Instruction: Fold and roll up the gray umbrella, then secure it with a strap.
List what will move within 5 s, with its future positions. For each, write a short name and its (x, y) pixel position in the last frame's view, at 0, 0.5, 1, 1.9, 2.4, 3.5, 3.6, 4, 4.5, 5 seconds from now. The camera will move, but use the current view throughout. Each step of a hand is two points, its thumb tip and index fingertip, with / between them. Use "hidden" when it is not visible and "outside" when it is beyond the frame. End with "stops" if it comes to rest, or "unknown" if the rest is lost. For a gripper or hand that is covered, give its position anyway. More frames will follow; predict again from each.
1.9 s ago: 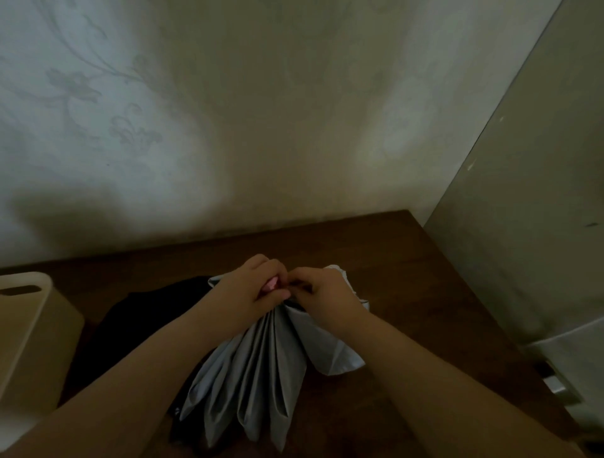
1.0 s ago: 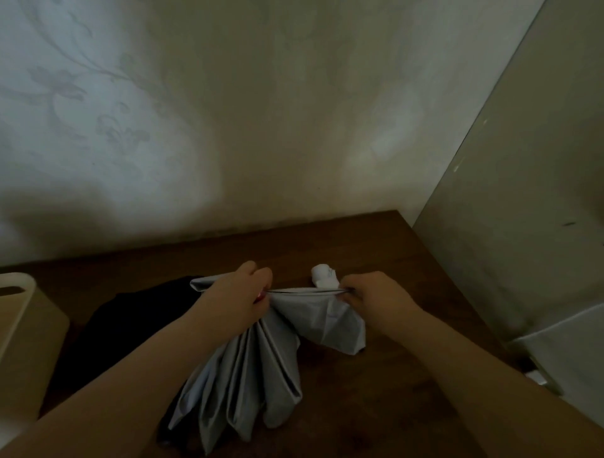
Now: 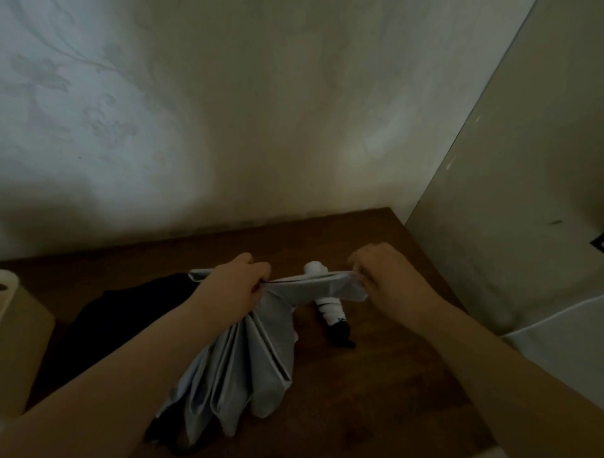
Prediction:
gray folding umbrella with pink handle: (253, 335) (241, 335) (244, 332) (261, 342) (251, 341) (256, 332) (261, 260) (294, 204) (283, 214) (276, 214)
left hand: (266, 285)/(264, 283) (269, 278)/(258, 274) (255, 298)/(270, 278) (287, 332)/(285, 322) (250, 303)/(259, 280) (265, 295)/(271, 280) (283, 306)/(290, 288) (264, 293)/(254, 302) (265, 264)/(277, 281) (258, 276)/(266, 291)
right hand: (353, 270)/(350, 272) (225, 375)/(225, 374) (292, 293)/(281, 280) (328, 296)/(320, 290) (310, 361)/(303, 362) (285, 274)/(272, 298) (271, 265)/(269, 277) (289, 214)/(290, 206) (302, 177)/(311, 168) (315, 156)/(324, 146)

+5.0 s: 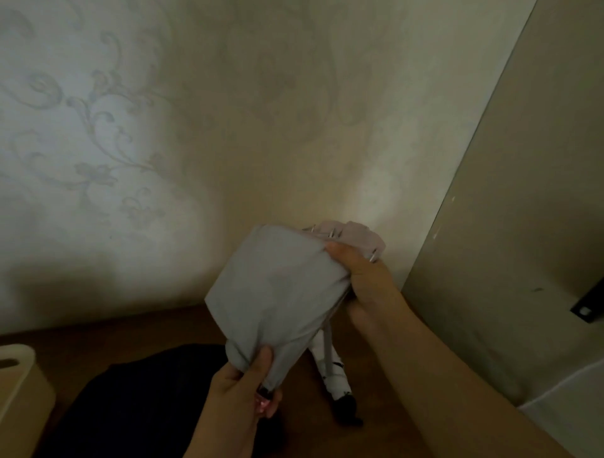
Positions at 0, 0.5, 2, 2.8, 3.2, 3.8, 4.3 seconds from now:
gray folding umbrella with pink handle: (288, 293) (275, 303) (294, 368) (290, 314) (284, 298) (275, 314) (268, 321)
left hand: (271, 350)/(279, 365) (282, 372)/(272, 371) (239, 407)/(241, 419) (287, 369)/(282, 388) (263, 354)/(274, 367) unknown
right hand: (320, 245)/(327, 236) (303, 262)/(304, 245) (317, 243)/(311, 224) (283, 324)/(296, 310) (284, 311)/(299, 287) (309, 230)/(303, 233) (302, 232)/(302, 241)

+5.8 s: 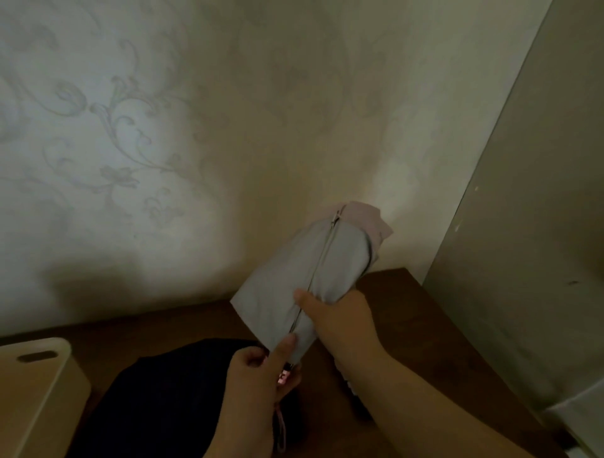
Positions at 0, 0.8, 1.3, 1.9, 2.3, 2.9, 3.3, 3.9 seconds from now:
gray folding umbrella with pink handle: (311, 274) (311, 278) (302, 270) (288, 283) (287, 299) (286, 303) (287, 292) (277, 304)
left hand: (291, 334)/(281, 343) (315, 349)/(288, 296) (307, 342)/(291, 296) (288, 347)/(277, 308) (276, 356)/(266, 316) (261, 346)/(264, 318) (247, 325)/(253, 308) (237, 329)/(236, 311)
right hand: (292, 290)/(309, 279) (288, 296)/(304, 285) (286, 291)/(305, 272) (338, 257)/(356, 237) (327, 229)/(331, 226) (330, 233)/(355, 227) (309, 331)/(307, 342) (322, 317)/(336, 359)

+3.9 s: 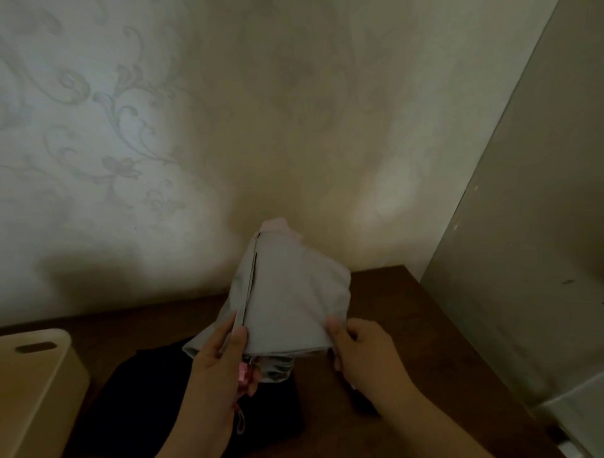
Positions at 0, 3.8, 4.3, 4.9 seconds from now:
gray folding umbrella with pink handle: (281, 297) (293, 317) (295, 322) (278, 314)
right hand: (327, 310)/(339, 352) (331, 247)/(338, 254) (322, 239)/(324, 243) (326, 341)/(323, 368)

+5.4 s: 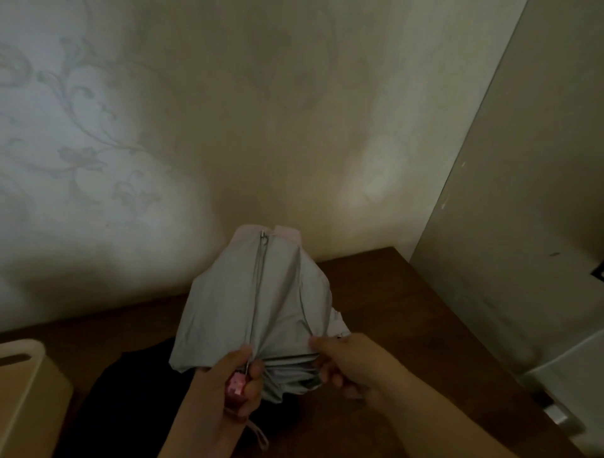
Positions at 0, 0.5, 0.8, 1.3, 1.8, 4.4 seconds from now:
gray folding umbrella with pink handle: (260, 307) (262, 304) (261, 301) (242, 310) (274, 299) (313, 318)
left hand: (268, 329)/(254, 360) (252, 341)/(249, 354) (249, 320)/(269, 361) (268, 343)/(263, 355) (264, 315)/(260, 343) (298, 348)/(276, 362)
right hand: (308, 337)/(316, 362) (311, 301)/(299, 317) (260, 273)/(268, 301) (240, 286)/(227, 285) (338, 320)/(352, 342) (325, 223)/(325, 234)

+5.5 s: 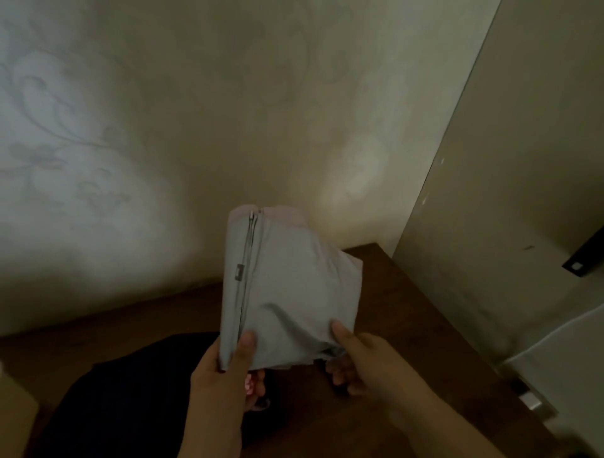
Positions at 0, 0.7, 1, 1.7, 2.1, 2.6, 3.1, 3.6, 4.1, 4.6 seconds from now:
gray folding umbrella with pink handle: (278, 293) (257, 294) (250, 298) (250, 296) (257, 302) (267, 308) (267, 312) (266, 338) (252, 318) (246, 321)
left hand: (248, 323)/(248, 329) (218, 329)/(222, 329) (219, 330)/(225, 336) (213, 323)/(222, 324) (223, 332)/(224, 329) (226, 334)/(241, 337) (238, 369)/(238, 395) (249, 373)/(254, 388) (221, 347)/(224, 374) (211, 348)/(217, 371)
right hand: (331, 318)/(328, 344) (316, 317)/(300, 319) (311, 306)/(322, 318) (314, 320)/(338, 269) (312, 321)/(323, 280) (268, 352)/(283, 317) (188, 316)/(156, 310) (258, 289)/(260, 246) (340, 334)/(346, 317) (317, 317)/(322, 331)

